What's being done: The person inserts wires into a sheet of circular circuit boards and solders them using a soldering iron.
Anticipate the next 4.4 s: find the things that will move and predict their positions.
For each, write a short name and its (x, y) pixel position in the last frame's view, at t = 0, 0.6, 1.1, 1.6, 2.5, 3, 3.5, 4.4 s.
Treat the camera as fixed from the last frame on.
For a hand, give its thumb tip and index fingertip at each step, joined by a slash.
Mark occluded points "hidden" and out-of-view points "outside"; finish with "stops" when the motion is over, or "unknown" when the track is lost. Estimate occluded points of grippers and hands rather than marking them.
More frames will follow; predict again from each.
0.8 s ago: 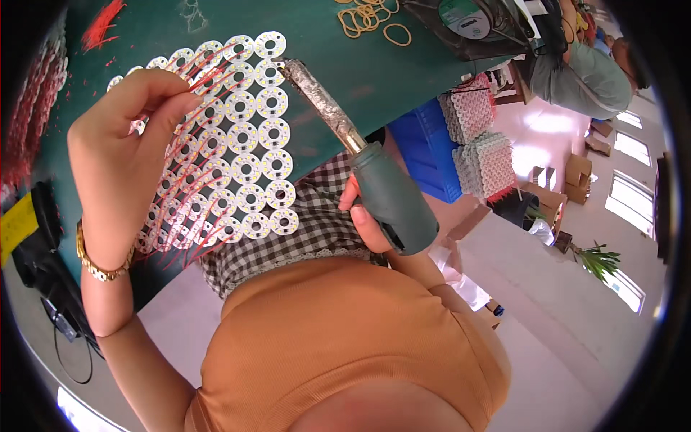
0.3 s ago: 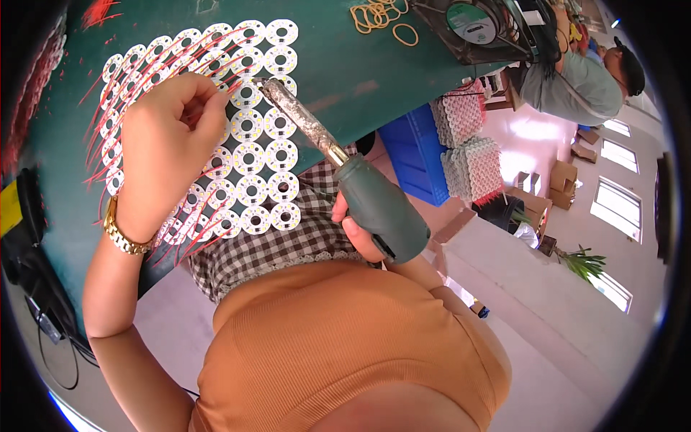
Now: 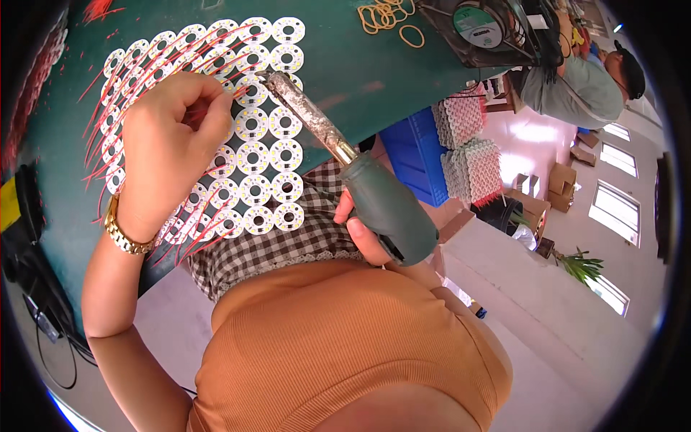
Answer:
soldering iron with dark green handle: (360, 170) (347, 171) (339, 177) (357, 171) (358, 171) (360, 177) (350, 183) (379, 169)
left hand: (224, 97)/(216, 100) (224, 99)/(213, 106) (217, 101)/(211, 101) (221, 102)/(214, 105) (221, 102)/(211, 106) (219, 108)/(208, 114) (229, 110)/(220, 112) (229, 110)/(219, 114)
right hand: (349, 220)/(341, 192) (342, 223)/(338, 211) (323, 221)/(329, 191) (349, 218)/(346, 208) (345, 213)/(340, 196) (344, 215)/(344, 205) (358, 212)/(351, 198) (351, 214)/(348, 195)

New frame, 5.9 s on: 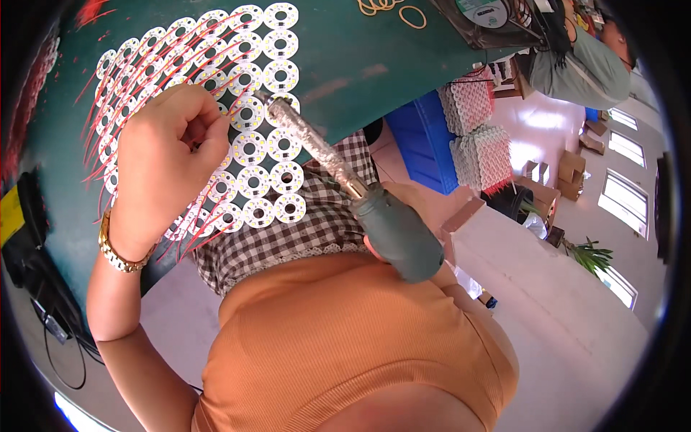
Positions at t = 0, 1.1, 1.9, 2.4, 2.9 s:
soldering iron with dark green handle: (365, 198) (390, 150) (371, 144) (356, 148) (351, 150)
left hand: (217, 121)/(206, 127) (94, 34)/outside outside (96, 0)/(93, 2) unknown
right hand: (343, 224)/(348, 210) (367, 185)/(370, 181) (367, 180)/(357, 158) (349, 142)/(343, 179) (337, 148)/(332, 159)

